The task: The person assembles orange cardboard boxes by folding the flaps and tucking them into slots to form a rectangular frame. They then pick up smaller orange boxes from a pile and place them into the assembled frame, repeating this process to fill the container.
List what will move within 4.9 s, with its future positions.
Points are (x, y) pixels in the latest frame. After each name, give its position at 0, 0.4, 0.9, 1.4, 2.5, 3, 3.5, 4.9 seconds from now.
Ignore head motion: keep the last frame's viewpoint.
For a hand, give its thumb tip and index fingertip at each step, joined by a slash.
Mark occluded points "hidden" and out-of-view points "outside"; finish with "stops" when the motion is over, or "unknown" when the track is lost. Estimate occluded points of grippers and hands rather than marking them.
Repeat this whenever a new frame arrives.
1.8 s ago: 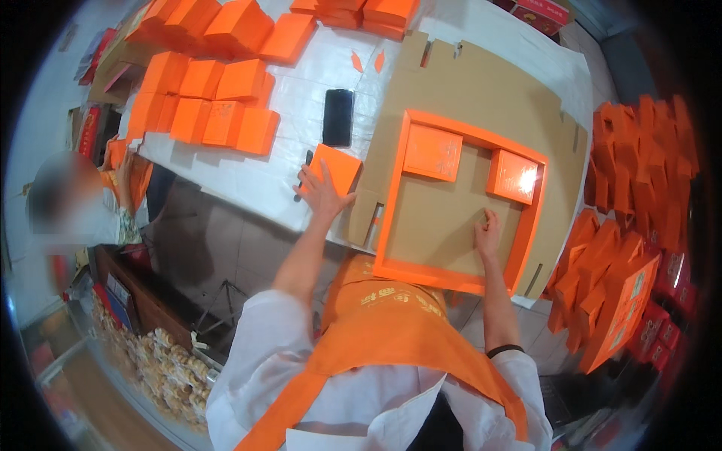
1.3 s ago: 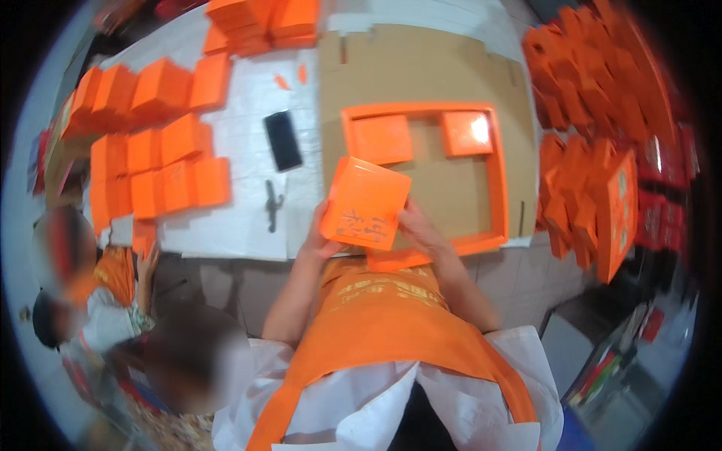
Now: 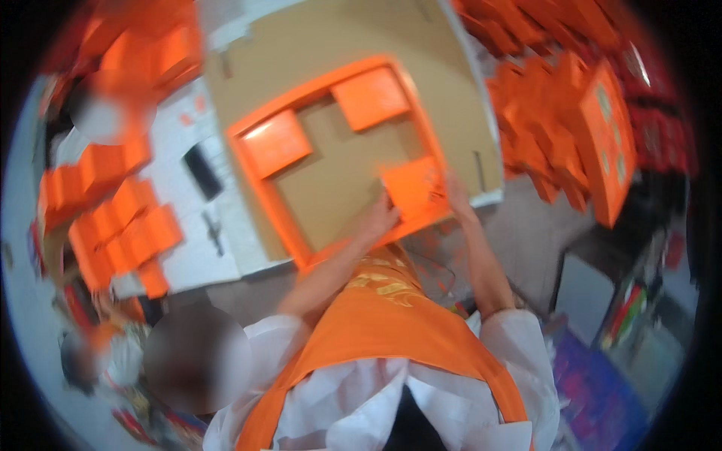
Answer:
small orange box with calligraphy: (152, 278) (152, 278) (152, 274) (173, 280) (329, 236) (323, 238) stops
left hand: (401, 206)/(397, 195) (264, 209)/(252, 199) (174, 275)/(149, 275) (169, 298)/(179, 277) (327, 224)/(322, 213) (264, 227)/(254, 210) (143, 261)/(149, 266) (92, 177)/(102, 184)
right hand: (447, 172)/(440, 173) (460, 166)/(464, 155) (269, 198)/(267, 185) (194, 241)/(198, 222) (362, 225)/(365, 217) (361, 193)/(365, 183) (175, 211)/(179, 203) (97, 144)/(106, 141)

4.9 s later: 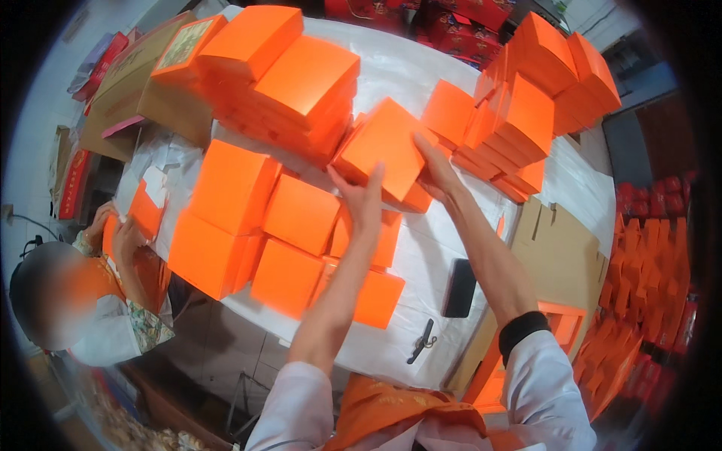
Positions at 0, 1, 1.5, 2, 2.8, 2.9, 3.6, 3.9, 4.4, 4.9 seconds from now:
orange box with landscape picture: (381, 161) (527, 382) (563, 372) (549, 356) (555, 357) stops
orange box with landscape picture: (384, 143) (498, 384) (498, 381) (498, 388) (505, 352) (499, 349) (521, 360) stops
long orange box with picture strip: hidden hidden hidden hidden hidden hidden hidden hidden (534, 148) (561, 348)
long orange box with picture strip: hidden hidden hidden hidden hidden hidden (532, 116) (532, 116) (537, 126) (547, 317)
left hand: (379, 163)/(334, 163) (495, 388)/(493, 365) (497, 389)/(492, 377) (497, 403)/(494, 386) (486, 379)/(481, 375) (483, 380)/(479, 375) (457, 341)/(454, 335) (482, 181)/(462, 168) (510, 163)/(503, 158) (513, 340)/(513, 315)
right hand: (416, 133)/(402, 133) (522, 377)/(517, 351) (570, 370)/(574, 354) (550, 346)/(550, 338) (514, 353)/(513, 338) (506, 351)/(507, 339) (540, 338)/(534, 329) (539, 237)/(527, 226) (546, 169)/(523, 162) (535, 352)/(521, 336)

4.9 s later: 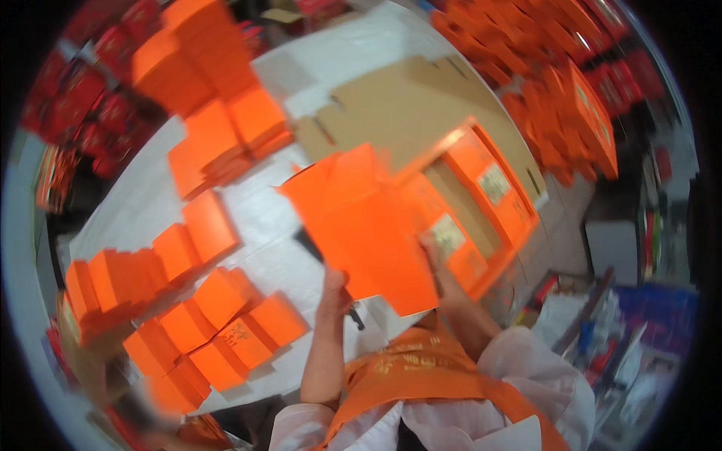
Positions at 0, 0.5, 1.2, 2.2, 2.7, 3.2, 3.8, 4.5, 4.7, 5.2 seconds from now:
long orange box with picture strip: (384, 231) (500, 239) (528, 198) (480, 209) (457, 186) (451, 187) (450, 180) stops
long orange box with picture strip: (344, 220) (483, 241) (475, 253) (471, 270) (471, 270) (469, 271) (489, 247) (511, 239) (516, 248) (501, 229)
left hand: (337, 272)/(344, 239) (472, 262)/(434, 242) (466, 283)/(444, 254) (454, 299)/(456, 262) (455, 301)/(458, 262) (454, 302)/(457, 264) (473, 276)/(464, 241) (483, 252)/(459, 233) (488, 244)/(470, 224) (461, 233)/(441, 225)
right hand: (416, 234)/(389, 234) (502, 264)/(481, 244) (529, 218)/(516, 212) (493, 221)/(478, 194) (454, 212)/(461, 182) (455, 202)/(459, 180) (500, 239)/(484, 234) (521, 243)/(523, 221) (500, 278)/(513, 234) (487, 255)/(492, 216)

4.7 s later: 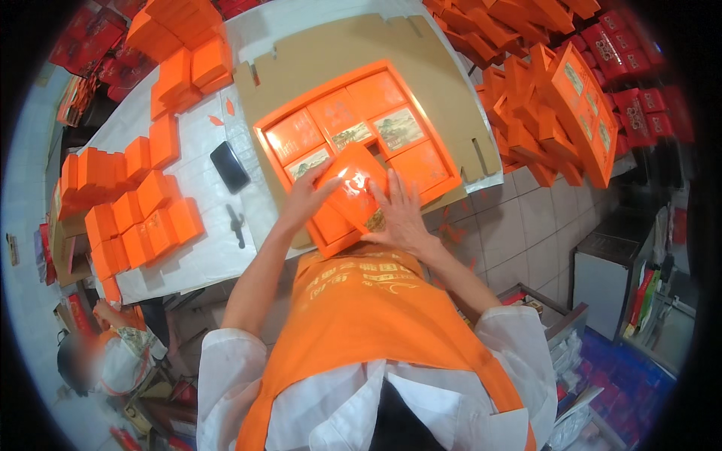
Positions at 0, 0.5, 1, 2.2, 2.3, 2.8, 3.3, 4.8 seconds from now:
orange cardboard tray: (359, 152) (359, 152) (359, 152) (356, 157) (356, 158) (514, 126) (609, 114) (594, 106)
small orange box with calligraphy: (421, 167) (421, 167) (421, 167) (416, 178) (416, 182) (559, 197) (631, 168) hidden
small orange box with calligraphy: (333, 223) (333, 223) (333, 223) (331, 212) (321, 211) (483, 148) (599, 120) hidden
orange box with landscape picture: (397, 129) (397, 129) (397, 129) (400, 130) (407, 134) (580, 146) (642, 138) hidden
orange box with landscape picture: (308, 165) (308, 165) (308, 165) (314, 165) (308, 160) (506, 88) (619, 88) hidden
long orange box with picture strip: (341, 120) (341, 120) (341, 120) (341, 123) (343, 120) (535, 88) (626, 99) hidden
long orange box with picture strip: (358, 187) (375, 174) (376, 177) (366, 189) (363, 189) (510, 165) (613, 139) hidden
left hand: (337, 180)/(330, 159) (326, 168)/(321, 161) (326, 205)/(318, 194) (313, 240)/(309, 232) (300, 234)/(294, 228) (416, 166)/(393, 144) (586, 112)/(567, 93) (283, 188)/(269, 194)
right hand: (369, 233)/(380, 179) (369, 207)/(379, 163) (364, 200)/(376, 165) (436, 170)/(440, 163) (434, 185)/(443, 178) (560, 218)/(561, 209) (630, 186)/(628, 178) (477, 114)/(476, 114)

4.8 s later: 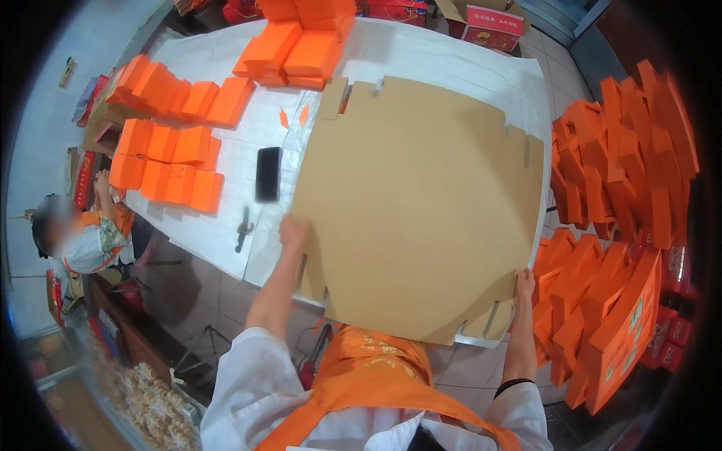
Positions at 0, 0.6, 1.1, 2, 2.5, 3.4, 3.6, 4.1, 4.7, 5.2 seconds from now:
brown and orange foldable cardboard sheet: (417, 203) (421, 215) (438, 231) (442, 237) (438, 251) (437, 257) (440, 258) (435, 257) (440, 259) (439, 264)
left hand: (305, 222)/(291, 217) (300, 216)/(293, 212) (302, 235)/(302, 230) (353, 278)/(348, 257) (331, 296)/(343, 284) (317, 301)/(335, 290) (329, 299)/(340, 292) (374, 313)/(378, 301) (369, 308)/(382, 295) (367, 318)/(387, 307)
right hand: (523, 269)/(523, 267) (547, 273)/(546, 262) (548, 303)/(548, 292) (497, 300)/(514, 285) (501, 306)/(508, 289) (500, 349)/(494, 329) (493, 341)/(497, 326) (482, 327)/(483, 321) (484, 336)/(486, 321) (484, 335)/(477, 315)

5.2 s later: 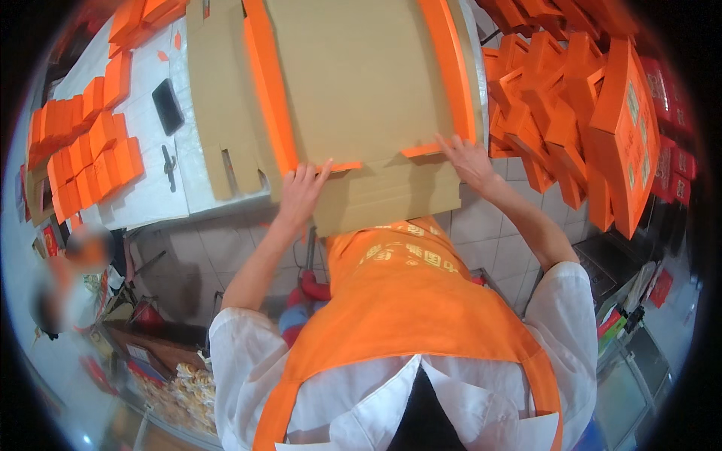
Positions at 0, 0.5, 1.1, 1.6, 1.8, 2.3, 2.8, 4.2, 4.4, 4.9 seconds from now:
brown and orange foldable cardboard sheet: (359, 88) (361, 84) (363, 86) (357, 78) (353, 71) (356, 64) (360, 76) (335, 112) (336, 120) (340, 125)
left hand: (313, 184)/(327, 160) (310, 186)/(319, 172) (309, 213)/(321, 186) (308, 178)/(294, 166) (310, 173)/(287, 163) (351, 180)/(342, 151) (347, 181)/(340, 168) (263, 59)/(260, 60) (264, 62)/(258, 66) (262, 62)/(244, 69)
right hand: (460, 156)/(440, 134) (458, 157)/(446, 147) (457, 157)/(447, 147) (450, 148)/(447, 149) (442, 142)/(440, 134) (442, 139)/(447, 120) (443, 165)/(442, 147) (408, 28)/(406, 36) (410, 40)/(411, 44) (409, 36)/(429, 30)

